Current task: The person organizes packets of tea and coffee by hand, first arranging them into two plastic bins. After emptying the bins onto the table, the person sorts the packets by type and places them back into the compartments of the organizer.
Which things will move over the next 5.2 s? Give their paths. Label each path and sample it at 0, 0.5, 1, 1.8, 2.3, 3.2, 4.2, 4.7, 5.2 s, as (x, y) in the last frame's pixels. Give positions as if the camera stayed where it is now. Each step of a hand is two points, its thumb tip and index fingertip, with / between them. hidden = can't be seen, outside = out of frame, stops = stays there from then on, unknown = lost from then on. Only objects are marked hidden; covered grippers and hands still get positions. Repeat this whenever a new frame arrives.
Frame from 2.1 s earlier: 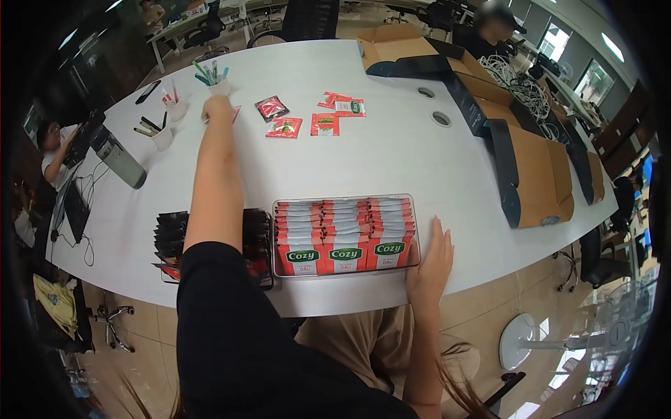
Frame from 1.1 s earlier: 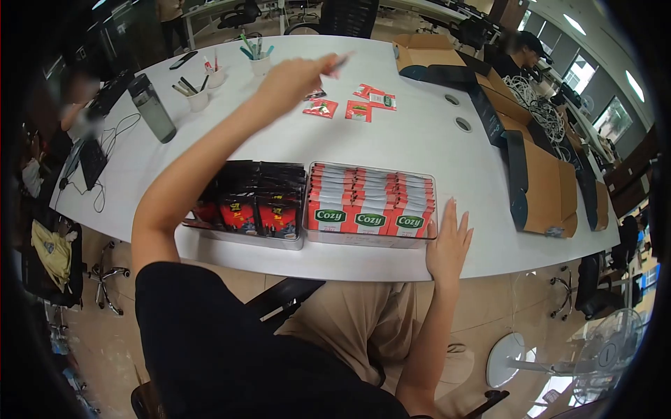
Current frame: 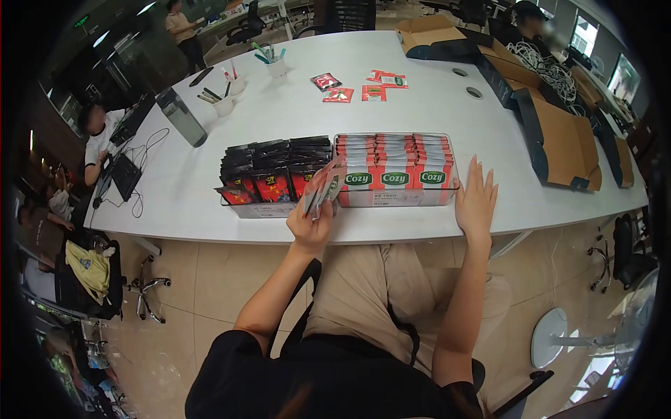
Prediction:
bunch of red Cozy tea packets: (325, 186) (326, 187) (357, 207) (308, 189) (320, 192) (321, 189) hidden hidden hidden
left hand: (325, 198)/(318, 181) (326, 197)/(316, 175) (347, 212)/(346, 189) (292, 192)/(284, 188) (311, 196)/(297, 187) (327, 196)/(312, 184) (334, 196)/(326, 188) stops
right hand: (459, 181)/(476, 158) (464, 179)/(473, 167) (371, 202)/(374, 189) (359, 175)/(362, 165) (351, 166)/(357, 153) (426, 151)/(425, 122) (395, 173)/(390, 160) (446, 166)/(450, 158) (427, 168)/(423, 154)

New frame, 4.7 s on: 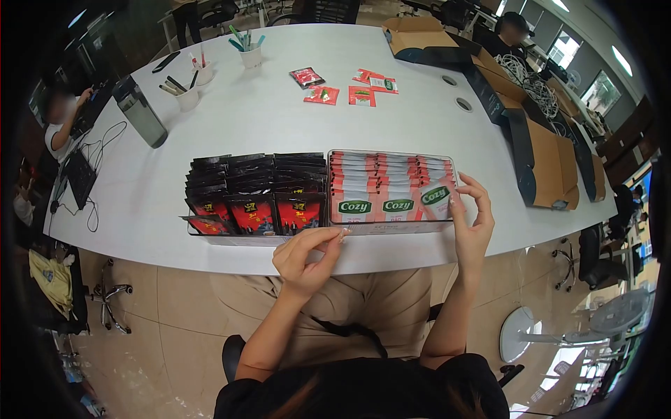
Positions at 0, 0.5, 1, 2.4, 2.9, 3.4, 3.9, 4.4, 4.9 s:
red Cozy tea packet: (384, 85) (384, 85) (384, 85) (384, 85) (384, 85) (382, 95) (424, 94) (431, 157) (437, 179)
red Cozy tea packet: (362, 96) (362, 96) (362, 96) (362, 98) (357, 79) (357, 81) (390, 90) (365, 154) (321, 190)
left hand: (333, 232)/(331, 227) (334, 231)/(332, 226) (335, 232)/(333, 226) (337, 237)/(335, 223) (337, 240)/(334, 222) outside/(126, 364) (314, 356)/(262, 220) (374, 176)/(343, 128) (312, 210)/(319, 185)
right hand: (454, 198)/(459, 190) (437, 201)/(435, 186) (463, 198)/(466, 195) (362, 96)/(369, 66) (360, 93)/(367, 83) (370, 98)/(374, 91) (406, 87)/(410, 86) (404, 135)/(398, 130) (429, 181)/(434, 137)

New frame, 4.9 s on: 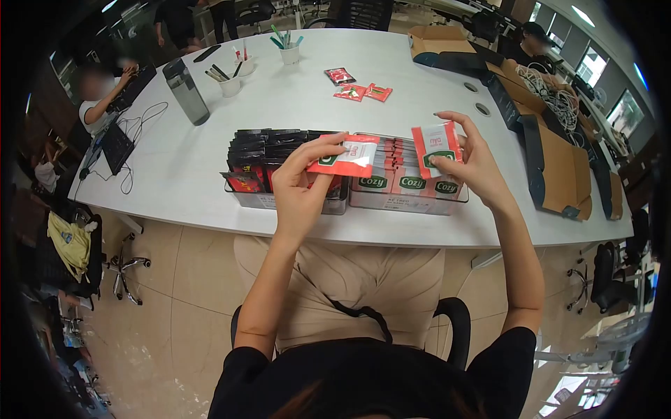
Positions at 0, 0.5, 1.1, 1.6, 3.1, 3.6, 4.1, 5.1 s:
red Cozy tea packet: (437, 150) (420, 177) (392, 176) hidden hidden hidden hidden hidden
red Cozy tea packet: (344, 156) (377, 158) hidden hidden hidden hidden hidden hidden
red Cozy tea packet: (377, 93) (377, 93) (377, 93) (377, 93) (406, 82) (477, 195) (506, 194) (470, 174)
red Cozy tea packet: (350, 92) (350, 92) (350, 92) (350, 92) (389, 80) (465, 188) (370, 191) (366, 179)
left hand: (335, 166)/(342, 145) (370, 154)/(379, 117) (375, 170)/(394, 148) (367, 202)/(378, 187) (358, 205)/(363, 185) (396, 207)/(403, 190) (370, 200)/(349, 182) (362, 196)/(346, 171)
right hand: (433, 155)/(439, 121) (433, 180)/(435, 166) (413, 185)/(402, 135) (400, 172)/(390, 121) (410, 93)/(403, 76) (458, 201)/(470, 183) (509, 199)/(523, 188) (475, 195)/(471, 184)

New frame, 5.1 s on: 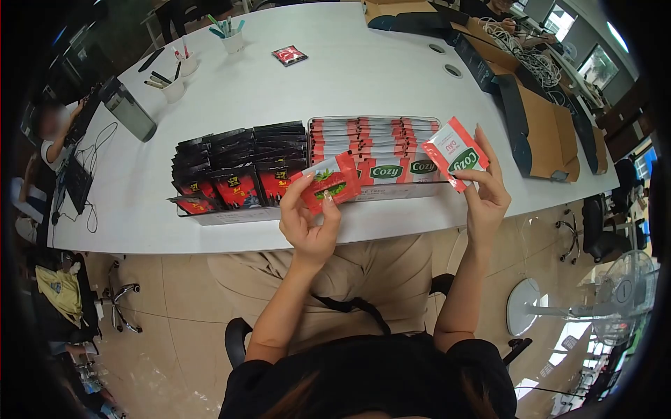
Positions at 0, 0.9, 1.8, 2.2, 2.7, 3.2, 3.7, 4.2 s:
red Cozy tea packet: (456, 154) (428, 169) hidden hidden hidden hidden hidden hidden
red Cozy tea packet: (328, 183) (326, 224) (366, 230) (351, 240) (404, 162) (405, 156) hidden hidden
left hand: (329, 199)/(303, 175) (347, 238)/(310, 216) (366, 256)/(353, 217) (349, 257)/(364, 196) (380, 219)/(371, 213) (380, 213)/(376, 214) stops
right hand: (464, 178)/(459, 167) (435, 176)/(433, 151) (425, 173)/(406, 110) (367, 244)/(363, 230) (406, 171)/(408, 156) (406, 176)/(400, 150) (387, 176)/(361, 112) (383, 183)/(352, 113)

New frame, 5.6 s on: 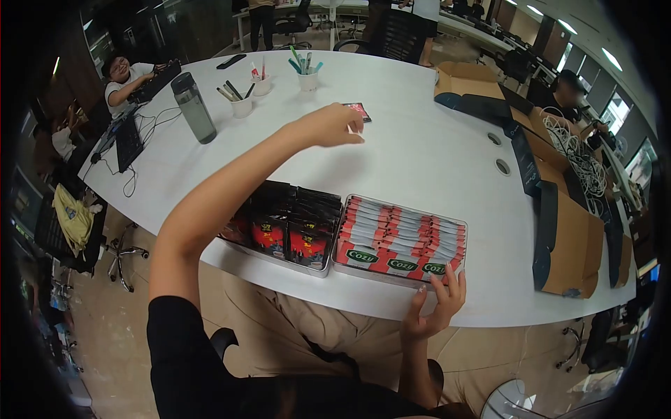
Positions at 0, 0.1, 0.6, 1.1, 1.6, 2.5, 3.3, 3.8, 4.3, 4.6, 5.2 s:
clear plastic tea bin: (401, 241) (401, 241) (401, 241) (401, 241) (401, 241) (402, 246) (407, 247) (410, 226) (380, 199) (374, 190) (388, 187)
clear plastic coffee bin: (283, 227) (283, 227) (283, 227) (283, 227) (283, 227) (283, 227) (281, 219) (255, 195) (221, 185) stops
black and red coffee packet: (359, 112) (359, 112) (365, 119) (359, 105) (286, 228) (306, 246) hidden hidden hidden hidden hidden
left hand: (361, 141)/(356, 133) (346, 130)/(347, 121) (352, 125)/(357, 118) (352, 99)/(356, 96) (277, 225)/(291, 205) (305, 260)/(308, 228) (238, 252)/(220, 168) (242, 239)/(183, 191) (222, 219)/(157, 205) (222, 219)/(161, 205) unknown
right hand: (424, 290)/(434, 276) (425, 292)/(432, 277) (423, 298)/(425, 286) (426, 293)/(429, 282) (427, 290)/(428, 278) (407, 284)/(413, 291) (409, 308)/(485, 250) (389, 281)/(473, 263) (366, 247)/(403, 217) (359, 238)/(362, 206) (361, 231)/(352, 202)

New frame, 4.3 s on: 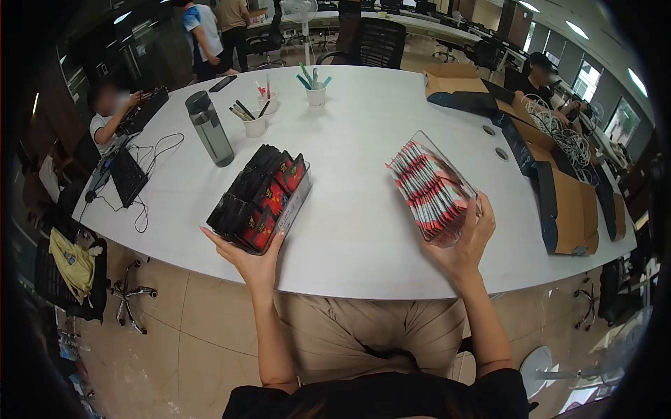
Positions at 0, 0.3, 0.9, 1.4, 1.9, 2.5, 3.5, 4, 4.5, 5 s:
clear plastic tea bin: (432, 190) (424, 184) (431, 180) (459, 165) (504, 158) (519, 220) (518, 213) stops
clear plastic coffee bin: (262, 201) (260, 202) (261, 202) (261, 202) (263, 202) (266, 202) (414, 164) (393, 148) (340, 152) (250, 163)
right hand: (430, 232)/(472, 195) (420, 226)/(437, 193) (418, 221)/(415, 194) (461, 209)/(440, 197) (512, 198)/(504, 171) (518, 241)/(562, 241) (495, 239)/(533, 216) (421, 195)/(425, 166) (414, 200)/(423, 172) (426, 201)/(437, 170)

